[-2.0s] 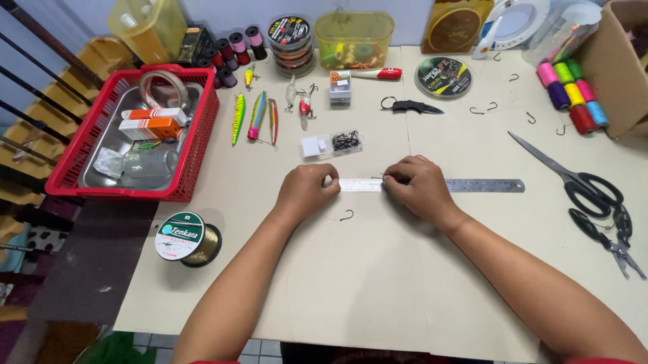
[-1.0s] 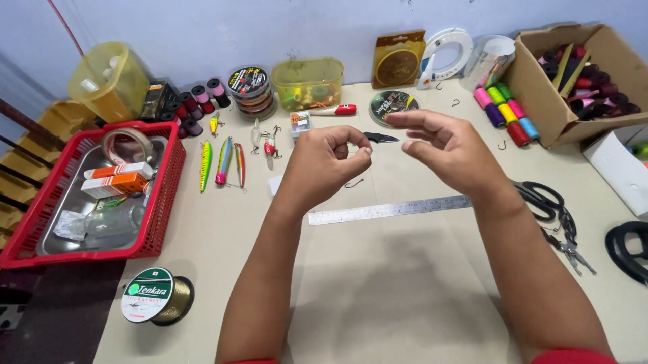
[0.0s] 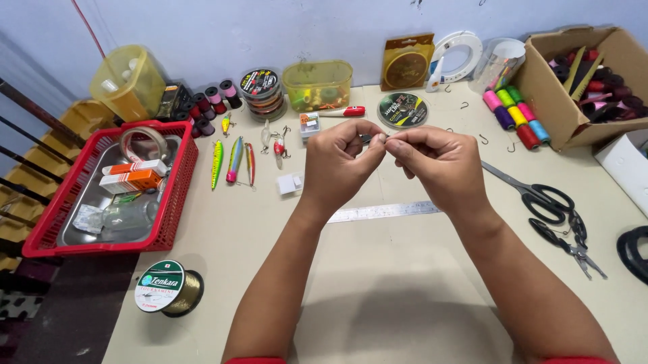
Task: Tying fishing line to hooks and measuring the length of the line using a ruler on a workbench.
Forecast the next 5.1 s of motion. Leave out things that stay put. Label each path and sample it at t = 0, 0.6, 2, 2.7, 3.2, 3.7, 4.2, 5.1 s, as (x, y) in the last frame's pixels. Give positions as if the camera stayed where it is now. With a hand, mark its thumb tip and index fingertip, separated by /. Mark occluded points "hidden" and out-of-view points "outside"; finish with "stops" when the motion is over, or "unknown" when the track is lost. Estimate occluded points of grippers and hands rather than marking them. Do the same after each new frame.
black fishing hook: hidden hidden (341, 220) (363, 220) hidden hidden hidden hidden
black fishing hook: hidden hidden hidden (386, 143) (405, 132) (404, 132) (401, 136) hidden
thin clear fishing line: (386, 143) (391, 147) (379, 139) (384, 140) (393, 137) (402, 140) (398, 140) (396, 154)
left hand: (379, 139)/(381, 138) (383, 149)/(389, 146) (371, 135)/(375, 135) (377, 132)/(383, 129) (384, 136)/(387, 133) (394, 143)/(398, 142) (389, 138)/(394, 140) (393, 160)/(397, 159)
right hand: (391, 144)/(392, 140) (399, 149)/(398, 144) (409, 160)/(400, 141) (393, 151)/(396, 137) (414, 132)/(414, 107) (415, 132)/(415, 115) (407, 141)/(408, 121) (402, 162)/(402, 152)

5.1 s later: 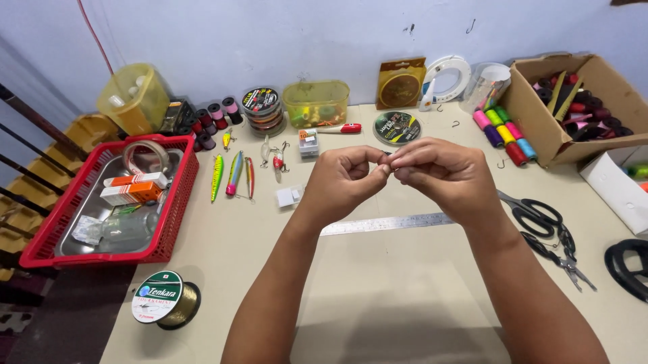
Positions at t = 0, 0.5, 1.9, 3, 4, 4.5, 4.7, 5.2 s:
black fishing hook: hidden hidden hidden hidden (333, 238) (342, 227) hidden hidden
thin clear fishing line: (389, 168) (394, 159) (391, 159) (392, 160) (388, 182) (394, 171) (394, 159) (394, 161)
left hand: (386, 173)/(390, 173) (379, 165)/(384, 163) (382, 162)/(388, 163) (382, 161)/(387, 160) (385, 190)/(387, 188) (385, 183)/(390, 180) (383, 168)/(384, 164) (382, 161)/(387, 160)
right hand: (395, 175)/(394, 165) (417, 160)/(414, 150) (400, 164)/(405, 145) (403, 165)/(406, 148) (393, 186)/(389, 182) (412, 171)/(415, 165) (416, 155)/(416, 146) (416, 157)/(412, 142)

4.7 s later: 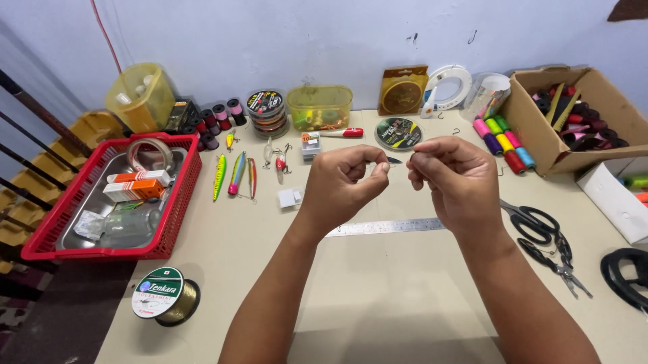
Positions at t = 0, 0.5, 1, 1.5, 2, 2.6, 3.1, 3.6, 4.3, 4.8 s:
black fishing hook: hidden hidden hidden hidden hidden (351, 232) (337, 235) (335, 235) (344, 239) (351, 241)
black fishing hook: hidden (406, 153) (402, 153) (399, 157) (394, 164) (404, 178) (413, 191) (417, 171) (433, 153) hidden
thin clear fishing line: (398, 162) (398, 163) (397, 161) (395, 164) (393, 164) (390, 182) (402, 194) (400, 175) (403, 167) (406, 168)
left hand: (387, 170)/(389, 167) (386, 164)/(392, 162) (386, 166)/(393, 165) (386, 166)/(391, 165) (385, 165)/(390, 163) (388, 188)/(393, 181) (388, 198)/(389, 204) (390, 178)/(386, 186) (393, 175)/(397, 170) (398, 176)/(401, 170)
right hand: (419, 159)/(419, 150) (419, 161)/(416, 146) (411, 166)/(415, 148) (403, 167)/(407, 151) (410, 172)/(408, 156) (399, 193)/(392, 177) (416, 192)/(417, 194) (429, 169)/(427, 169) (448, 142)/(446, 135) (443, 143)/(442, 137)

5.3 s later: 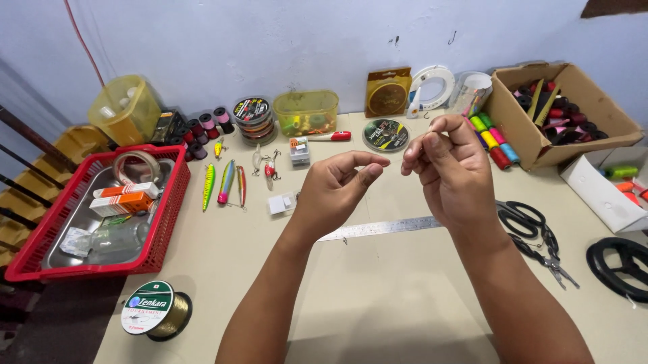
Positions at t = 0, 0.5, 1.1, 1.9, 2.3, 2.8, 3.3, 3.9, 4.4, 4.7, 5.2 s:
black fishing hook: (344, 241) hidden hidden (350, 217) (341, 229) (376, 234) (434, 219) (444, 219) (446, 272) (368, 263) (368, 263)
black fishing hook: hidden hidden hidden (419, 129) (418, 133) hidden hidden hidden (472, 171) (370, 207) (276, 285)
thin clear fishing line: (394, 162) (396, 159) (376, 157) (389, 153) (366, 185) (370, 194) (430, 205) (427, 185) (377, 203) (305, 221) (246, 264)
left hand: (380, 169)/(385, 164) (379, 163)/(381, 180) (364, 158)/(342, 194) (362, 165)/(355, 176) (359, 175)/(361, 170) (355, 158)/(361, 162) (388, 263)/(383, 255) (330, 167)/(346, 189) (272, 209)/(286, 230) (201, 215)/(222, 232) (157, 213)/(182, 225)
right hand: (435, 135)/(434, 129) (447, 130)/(449, 124) (427, 136)/(426, 131) (426, 133)/(428, 127) (432, 128)/(436, 122) (465, 114)/(470, 111) (505, 119)/(507, 119) (553, 145)/(557, 149) (479, 161)/(474, 164) (374, 200)/(370, 201) (381, 248)/(371, 245)

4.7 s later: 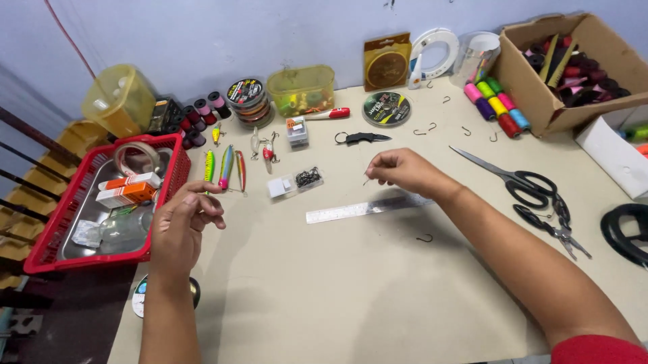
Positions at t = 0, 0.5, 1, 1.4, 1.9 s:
black fishing hook: (367, 180) (274, 261) (274, 257) (272, 257) (319, 183)
thin clear fishing line: (299, 197) (244, 242) (258, 233) (269, 242) (310, 175)
left hand: (192, 196)/(215, 212) (151, 197)/(177, 207) (142, 175)/(176, 174) (129, 147)/(172, 155) (112, 121)/(146, 129)
right hand: (370, 173)/(366, 174) (379, 221)/(369, 218) (376, 225)/(373, 220) (335, 220)/(341, 229) (410, 186)/(410, 203)

